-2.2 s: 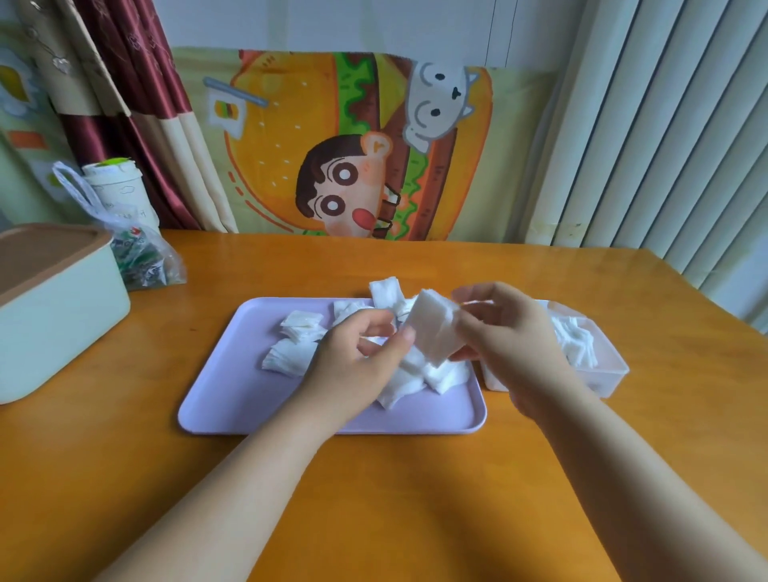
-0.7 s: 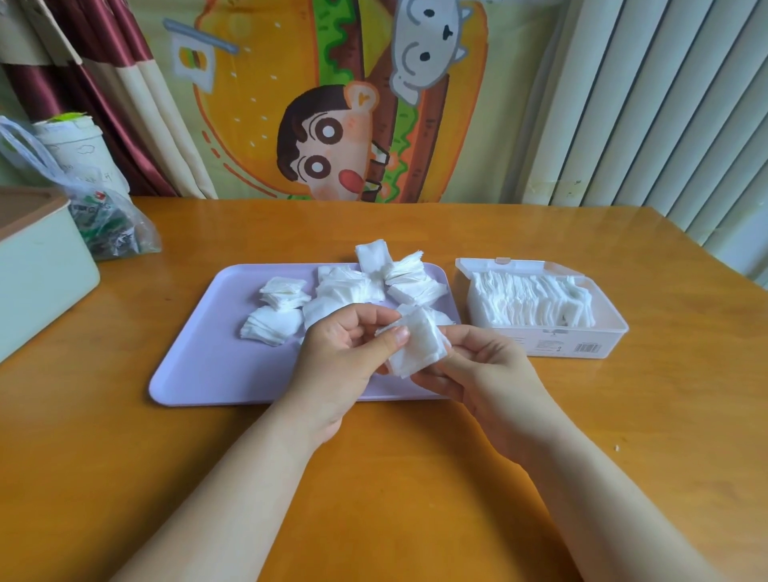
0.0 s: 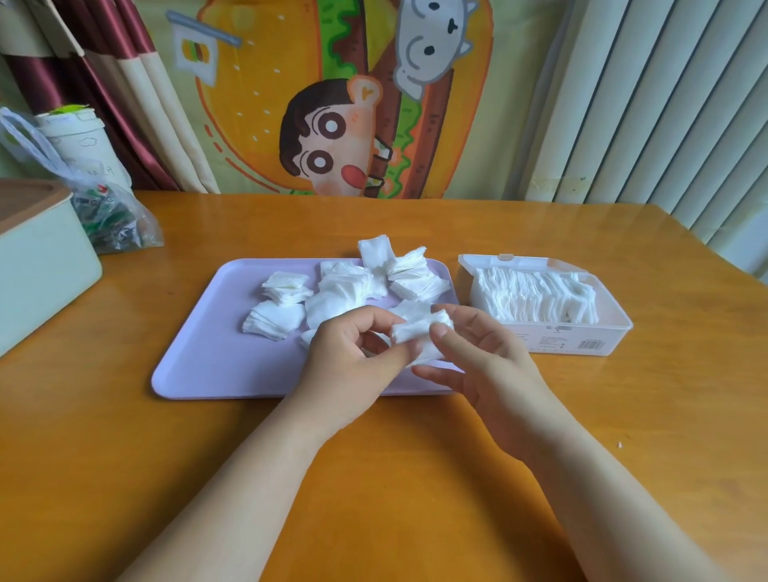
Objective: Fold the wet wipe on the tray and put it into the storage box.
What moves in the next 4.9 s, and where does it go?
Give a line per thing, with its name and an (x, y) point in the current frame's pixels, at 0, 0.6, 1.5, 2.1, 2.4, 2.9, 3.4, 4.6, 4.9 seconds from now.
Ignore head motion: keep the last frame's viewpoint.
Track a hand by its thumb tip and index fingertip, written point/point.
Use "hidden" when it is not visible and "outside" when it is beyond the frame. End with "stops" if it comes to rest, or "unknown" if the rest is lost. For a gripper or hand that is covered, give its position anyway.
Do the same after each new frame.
stack of white wipes: (420, 335) (457, 330) (482, 317) (458, 330) (459, 326) (457, 321) (454, 322) (451, 343) (475, 322)
white wipe: hidden (387, 341) (439, 291) (455, 329) hidden hidden hidden hidden hidden
left hand: (420, 340)/(413, 334) (394, 338)/(396, 318) (418, 279)/(426, 270) (439, 318)/(440, 311) (439, 316)/(430, 295) (434, 322)/(441, 306) (422, 313)/(429, 303) (437, 312)/(447, 313) (414, 341)/(404, 338)
right hand: (432, 330)/(429, 318) (456, 331)/(459, 329) (478, 320)/(480, 337) (466, 333)/(444, 322) (463, 319)/(442, 320) (477, 313)/(475, 309) (476, 317)/(478, 325) (456, 326)/(452, 327) (493, 309)/(498, 299)

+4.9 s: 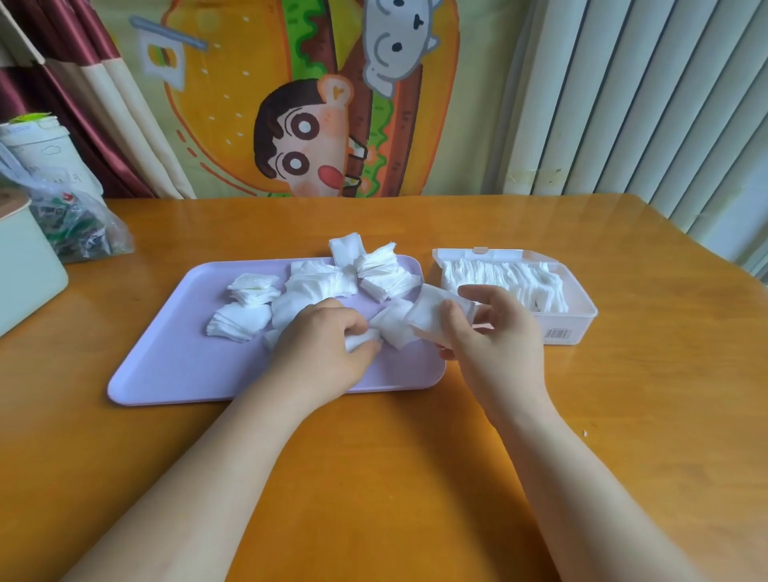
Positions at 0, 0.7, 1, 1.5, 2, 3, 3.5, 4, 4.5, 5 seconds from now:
stack of white wipes: (437, 314) (434, 317) (432, 319) (433, 320) (402, 329) (399, 319) (398, 335) (398, 337) (408, 323) (411, 321)
small stack of white wipes: (360, 341) (372, 345) (368, 340) (378, 318) (393, 336) hidden hidden hidden hidden hidden
left hand: (378, 337)/(370, 335) (386, 350)/(388, 336) (355, 346)/(380, 334) (388, 318)/(383, 300) (387, 328)/(383, 310) (373, 302)/(363, 297) (385, 317)/(374, 309) (385, 311)/(381, 307) (380, 318)/(374, 310) (408, 355)/(410, 325)
right hand: (454, 301)/(459, 290) (447, 304)/(451, 297) (446, 305)/(451, 301) (428, 312)/(441, 290) (415, 325)/(417, 304) (427, 315)/(424, 299) (416, 308)/(407, 316) (419, 319)/(415, 321) (432, 312)/(427, 314) (439, 309)/(433, 311)

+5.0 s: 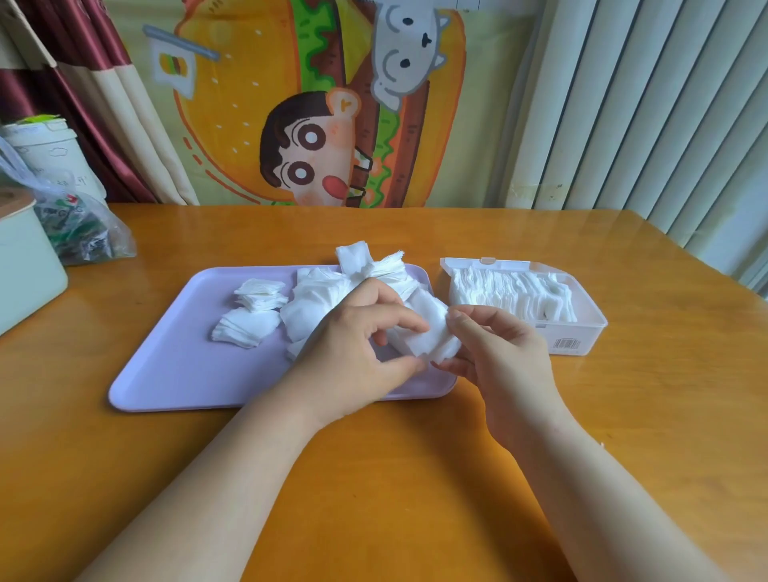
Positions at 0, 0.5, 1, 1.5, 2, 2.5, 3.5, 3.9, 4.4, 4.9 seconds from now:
stack of white wipes: (425, 328) (427, 324) (421, 325) (433, 317) (422, 325) (436, 316) (407, 340) (394, 345) (421, 311) (568, 264)
left hand: (422, 362)/(425, 332) (410, 325)/(422, 322) (372, 276)/(384, 270) (423, 330)/(428, 320) (366, 286)/(371, 288) (422, 329)/(430, 315) (409, 368)/(400, 340) (413, 380)/(402, 343) (416, 331)/(429, 314) (498, 258)/(501, 253)
right hand: (453, 316)/(446, 319) (443, 309)/(440, 311) (432, 335)/(440, 311) (441, 330)/(445, 305) (443, 321)/(450, 307) (445, 320)/(451, 306) (423, 363)/(415, 308) (425, 345)/(401, 305) (417, 332)/(427, 285) (568, 258)/(569, 265)

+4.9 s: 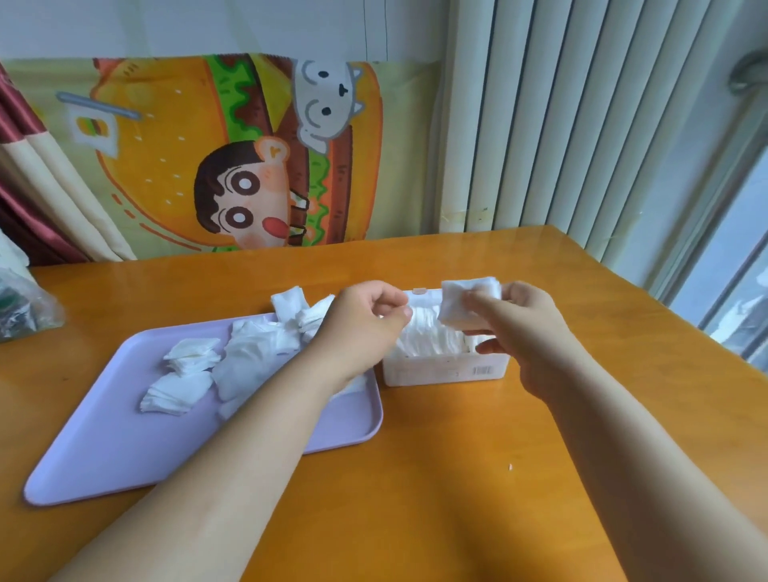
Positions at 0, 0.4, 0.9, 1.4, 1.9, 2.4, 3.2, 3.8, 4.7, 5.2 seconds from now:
stack of white wipes: (468, 302) (527, 289) (501, 306) (475, 308) (473, 316) (467, 323) hidden hidden hidden hidden
stack of white wipes: (353, 384) hidden hidden hidden hidden hidden hidden (321, 377) (306, 389) (317, 384)
left hand: (407, 303)/(410, 298) (479, 328)/(497, 320) (476, 339)/(467, 341) (467, 331)/(461, 342) (452, 331)/(465, 338) (426, 339)/(443, 338) (422, 336)/(426, 334) (284, 399)/(287, 390) (323, 397)/(322, 379) (316, 405)/(319, 363)
right hand: (466, 298)/(471, 302) (524, 292)/(535, 306) (490, 307)/(490, 324) (483, 316)/(497, 316) (472, 329)/(479, 337) (470, 309)/(482, 305) (443, 309)/(452, 318) (327, 385)/(328, 372) (333, 391)/(320, 370) (338, 370)/(344, 367)

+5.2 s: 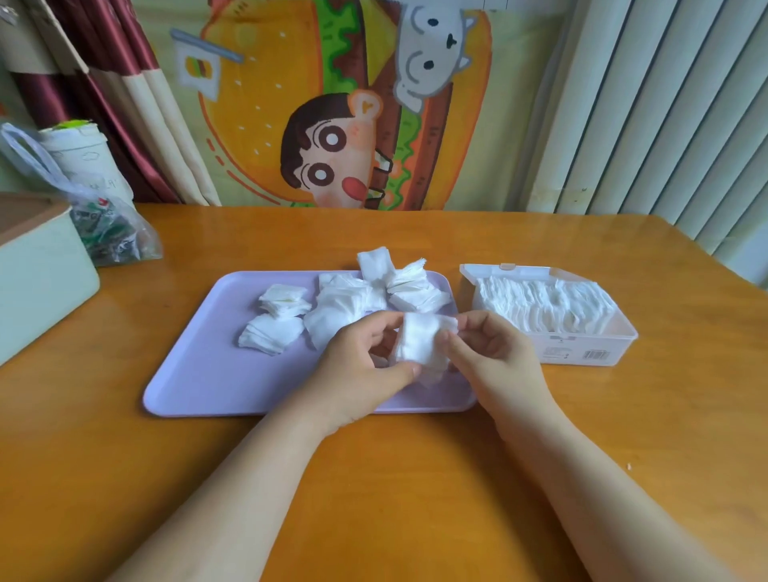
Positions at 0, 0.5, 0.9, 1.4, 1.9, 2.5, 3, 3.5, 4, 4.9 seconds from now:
stack of white wipes: (424, 344) (433, 330) (424, 329) (425, 334) (441, 328) (443, 327) (444, 335) (444, 335) (434, 335) (433, 338)
left hand: (413, 367)/(421, 325) (406, 354)/(409, 321) (386, 330)/(389, 328) (407, 342)/(403, 349) (407, 319)/(414, 323) (407, 329)/(416, 327) (410, 340)/(416, 351) (414, 347)/(425, 350) (407, 339)/(417, 341) (419, 332)/(418, 355)
right hand: (440, 334)/(446, 332) (459, 321)/(452, 337) (465, 325)/(460, 321) (445, 332)/(438, 327) (460, 319)/(449, 325) (468, 317)/(454, 314) (459, 313)/(456, 313) (462, 317)/(459, 317) (454, 326)/(452, 327) (449, 325)/(457, 330)

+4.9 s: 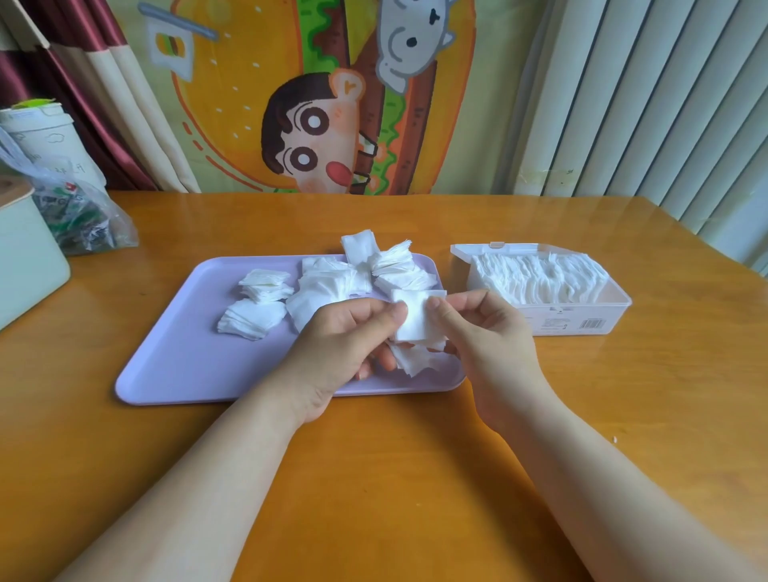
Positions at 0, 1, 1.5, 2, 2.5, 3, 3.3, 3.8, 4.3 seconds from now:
stack of white wipes: (418, 317) (417, 309) (414, 305) (410, 309) (407, 311) (443, 308) (441, 316) (415, 327) (406, 322)
small stack of white wipes: (415, 358) (415, 358) (415, 358) (415, 358) (415, 358) (399, 337) (403, 320) (414, 336) hidden
left hand: (403, 310)/(402, 335) (399, 342)/(409, 318) (384, 313)/(384, 323) (401, 320)/(399, 322) (398, 322)/(396, 327) (387, 341)/(398, 316) (390, 321)/(378, 280) (401, 324)/(397, 301) (394, 309)/(378, 292)
right hand: (434, 302)/(442, 308) (441, 302)/(439, 309) (456, 295)/(446, 288) (430, 302)/(414, 296) (432, 307)/(409, 304) (451, 310)/(441, 297) (447, 313)/(437, 300) (422, 323)/(419, 306) (424, 323)/(417, 306)

